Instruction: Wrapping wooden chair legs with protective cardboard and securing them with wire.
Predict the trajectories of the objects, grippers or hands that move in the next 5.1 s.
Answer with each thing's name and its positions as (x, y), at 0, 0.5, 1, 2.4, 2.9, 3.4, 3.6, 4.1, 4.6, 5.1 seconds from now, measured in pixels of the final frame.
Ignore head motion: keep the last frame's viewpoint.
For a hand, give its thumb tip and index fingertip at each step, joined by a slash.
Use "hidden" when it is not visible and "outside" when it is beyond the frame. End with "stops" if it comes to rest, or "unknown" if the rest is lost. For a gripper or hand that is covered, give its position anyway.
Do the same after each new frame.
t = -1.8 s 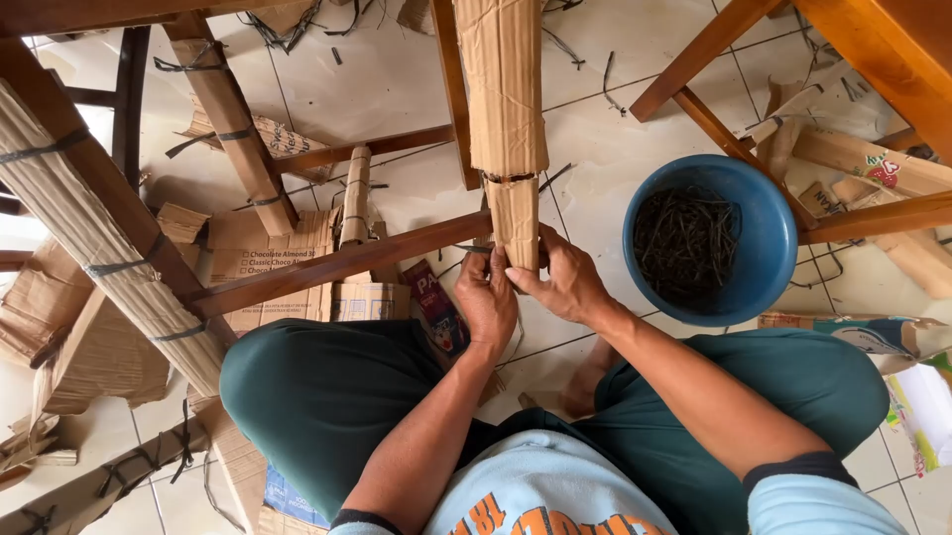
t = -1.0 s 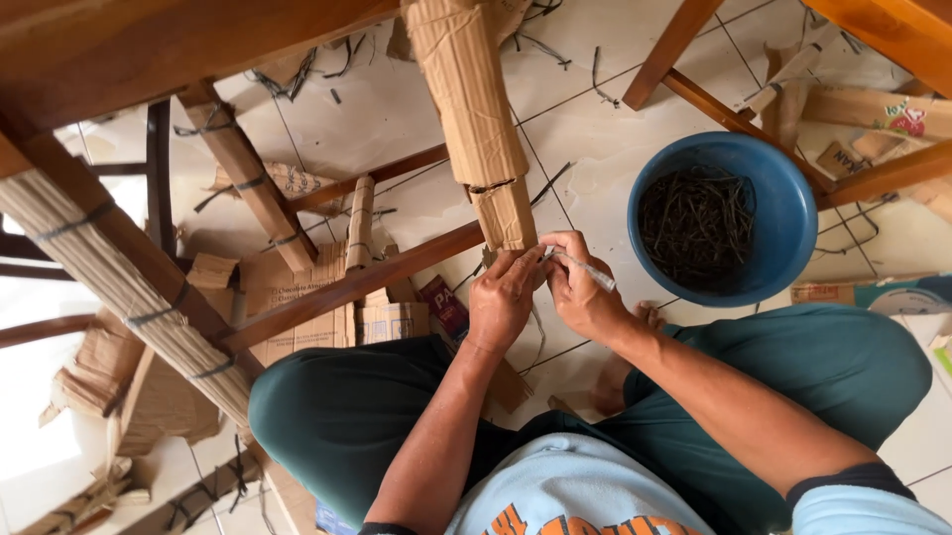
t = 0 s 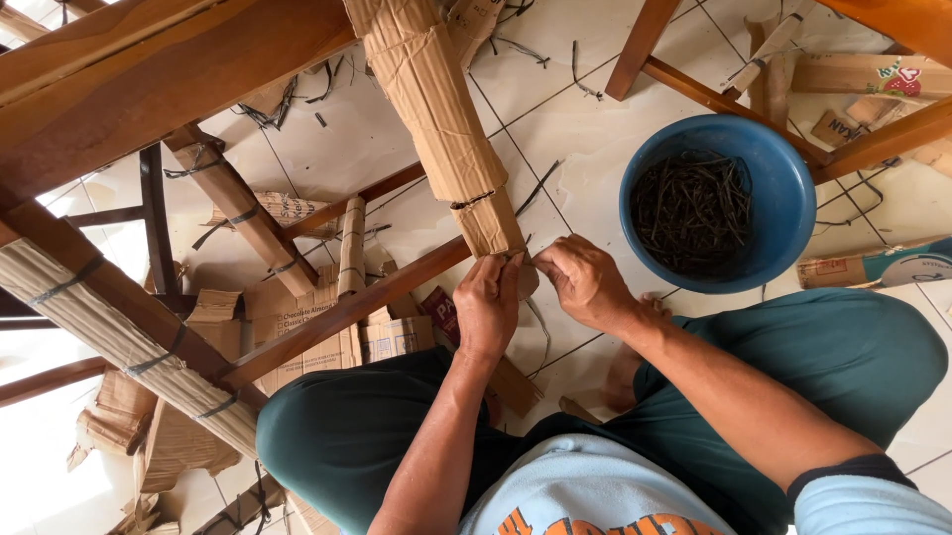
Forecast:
black tie strip: (527, 257) (500, 255) (506, 271) (518, 266) (519, 262) (512, 270) (507, 264) stops
left hand: (513, 255)/(515, 273) (499, 252)/(489, 237) (491, 270)/(489, 257) (491, 265)/(506, 278) (492, 264)/(502, 279) (522, 272)/(520, 262) (515, 268)/(520, 265) (511, 262)/(516, 267) (513, 262)/(517, 264) (513, 267)/(490, 254)
right hand: (536, 261)/(536, 266) (513, 265)/(506, 254) (521, 267)/(524, 278) (539, 222)/(542, 246) (566, 215)/(567, 239) (517, 287)/(523, 297) (541, 251)/(527, 235) (539, 259)/(544, 270) (527, 260)/(531, 264) (523, 269)/(524, 255)

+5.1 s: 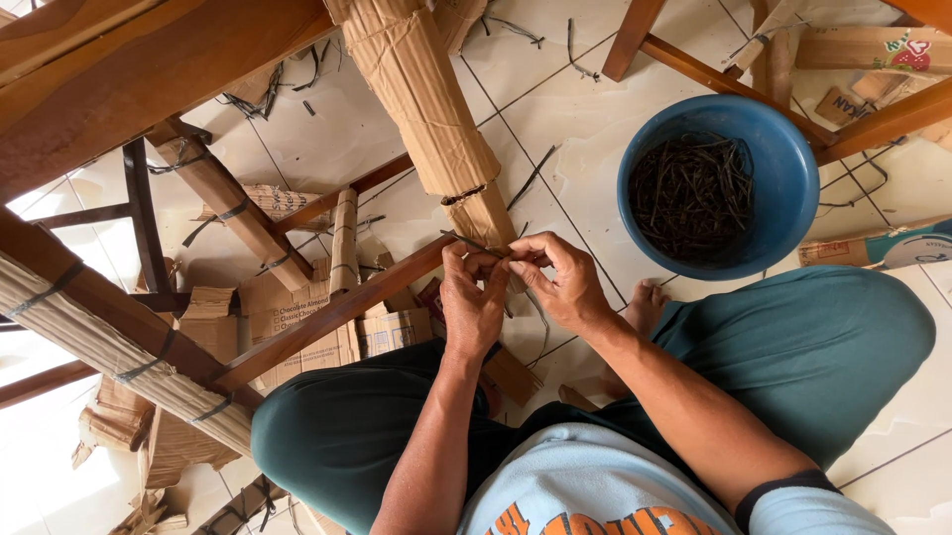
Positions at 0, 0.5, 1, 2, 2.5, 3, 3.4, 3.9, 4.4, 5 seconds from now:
creased brown cardboard sheet with flared end: (412, 85) (412, 85) (412, 85) (412, 85) (412, 85) (412, 85) (412, 85) (412, 85) (412, 85) (365, 66)
left hand: (504, 261)/(480, 249) (514, 277)/(488, 248) (497, 269)/(482, 252) (497, 271)/(507, 276) (485, 270)/(497, 272) (489, 266)/(496, 273) (481, 265)/(484, 278) (468, 246)/(447, 209) (450, 218)/(417, 194) (433, 170)/(361, 150)
right hand: (513, 264)/(513, 249) (517, 257)/(511, 249) (508, 263)/(503, 261) (506, 262)/(507, 267) (523, 242)/(517, 246) (514, 269)/(528, 273) (520, 262)/(530, 262) (465, 224)/(488, 177) (456, 211)/(495, 192) (458, 220)/(489, 206)

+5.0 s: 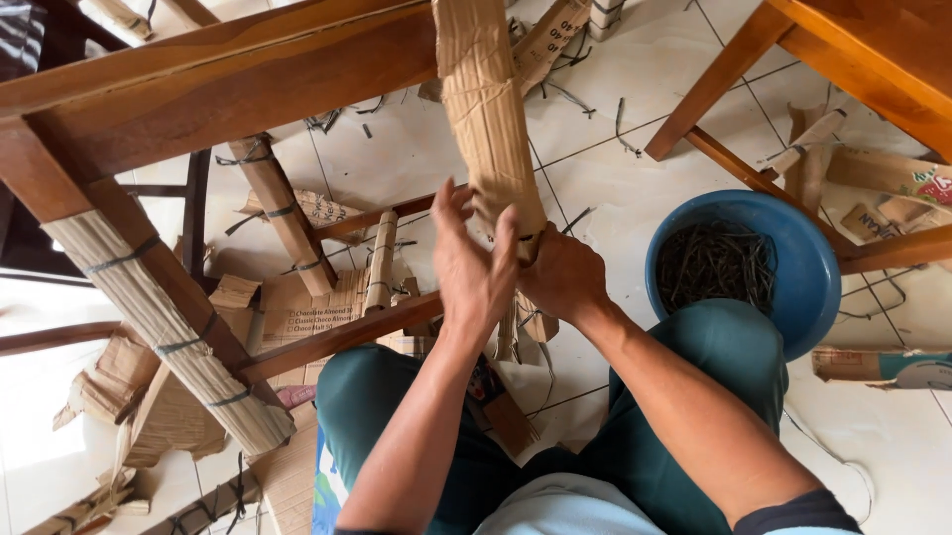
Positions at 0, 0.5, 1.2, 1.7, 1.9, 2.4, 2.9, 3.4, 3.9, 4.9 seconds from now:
creased brown cardboard sheet with flared end: (486, 116) (475, 120) (464, 119) (472, 111) (474, 116) (471, 113) (474, 113) (478, 110) (488, 114) (495, 114)
left hand: (512, 214)/(448, 181) (546, 181)/(486, 171) (464, 187)/(477, 200) (484, 185)/(474, 181) (489, 187)/(494, 185) (485, 204)/(481, 199) (524, 196)/(494, 216) (519, 190)/(487, 181) (526, 194)/(500, 186) (524, 182)/(453, 158)
right hand: (509, 260)/(538, 253) (501, 270)/(531, 253) (494, 197)/(494, 181) (488, 224)/(497, 194) (497, 221)/(505, 195) (494, 227)/(502, 198) (488, 235)/(488, 199) (524, 162)/(503, 175) (532, 134)/(508, 167) (528, 144)/(496, 154)

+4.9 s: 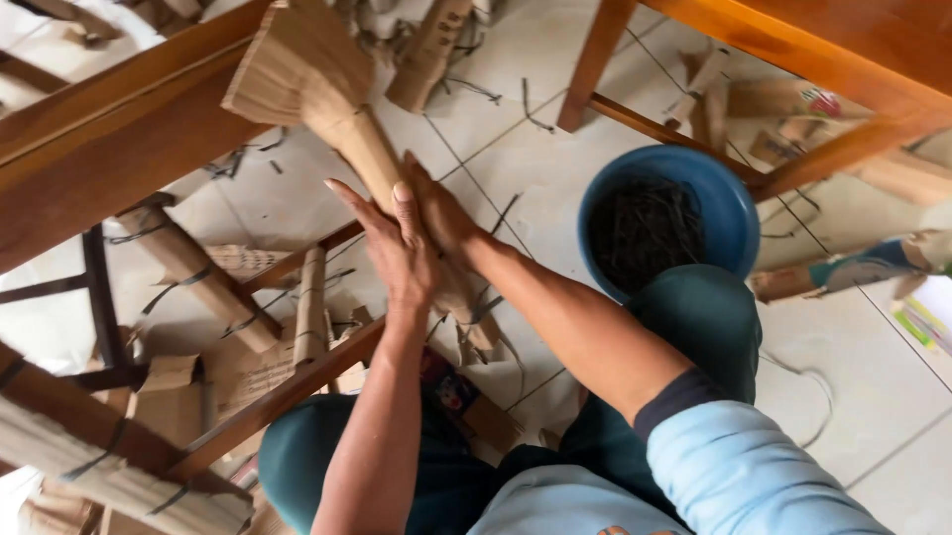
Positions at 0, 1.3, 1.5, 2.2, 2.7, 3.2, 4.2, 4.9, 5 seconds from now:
black tie strip: hidden (648, 181) (654, 161) (425, 169) (367, 202) (400, 200) (415, 225) (411, 191) (404, 185)
left hand: (403, 190)/(330, 183) (390, 174)/(386, 167) (385, 172)/(367, 157) (355, 196)/(382, 213) (337, 198)/(361, 200) (419, 220)/(407, 182) (390, 190)/(416, 194) (408, 201)/(412, 197) (403, 202)/(409, 197)
right hand: (403, 150)/(381, 167) (646, 177)/(635, 178) (664, 165)/(657, 172) (430, 172)/(425, 181) (420, 178)/(422, 187) (396, 220)/(411, 235) (426, 195)/(439, 208) (422, 170)/(401, 165) (419, 176)/(394, 168)

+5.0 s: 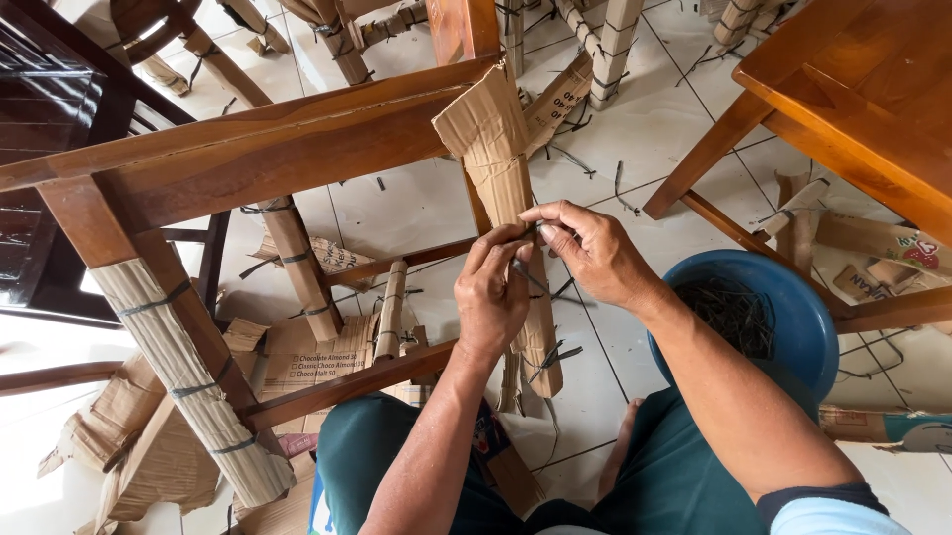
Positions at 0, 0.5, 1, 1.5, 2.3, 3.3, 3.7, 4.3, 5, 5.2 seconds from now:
black tie strip: (531, 232) (511, 248) (505, 232) (500, 247) (508, 236) (507, 238) (504, 237) (506, 238) (512, 234) (517, 234)
left hand: (527, 246)/(532, 244) (493, 250)/(521, 274) (487, 241)/(515, 278) (461, 242)/(496, 239) (468, 238)/(504, 223) (455, 230)/(488, 244) (453, 217)/(473, 246) (453, 206)/(470, 242) (430, 214)/(456, 247) (450, 220)/(491, 248)
right hand: (545, 228)/(525, 214) (534, 230)/(509, 221) (539, 222)/(511, 211) (531, 230)/(515, 234) (532, 232)/(527, 231) (537, 224)/(546, 225) (549, 225)/(541, 222) (546, 204)/(545, 238) (571, 193)/(569, 223) (560, 198)/(558, 231)

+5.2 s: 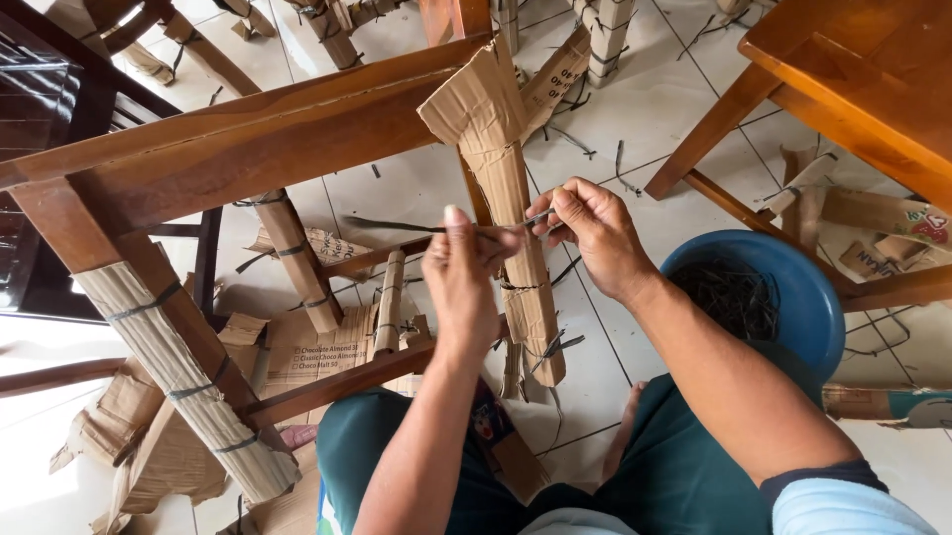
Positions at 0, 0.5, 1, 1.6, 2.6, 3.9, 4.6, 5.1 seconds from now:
black tie strip: (515, 226) (511, 225) (510, 225) (537, 220) (516, 231) stops
left hand: (445, 214)/(487, 241) (434, 190)/(459, 234) (435, 196)/(465, 227) (523, 227)/(531, 217) (506, 242)/(515, 223) (517, 240)/(483, 203) (515, 243)/(479, 203) (511, 244)/(482, 210)
right hand: (559, 187)/(558, 221) (572, 182)/(571, 208) (571, 181)/(570, 202) (557, 207)/(555, 232) (531, 234)/(524, 230) (531, 237)/(521, 228) (530, 242)/(520, 229) (529, 237)/(524, 215)

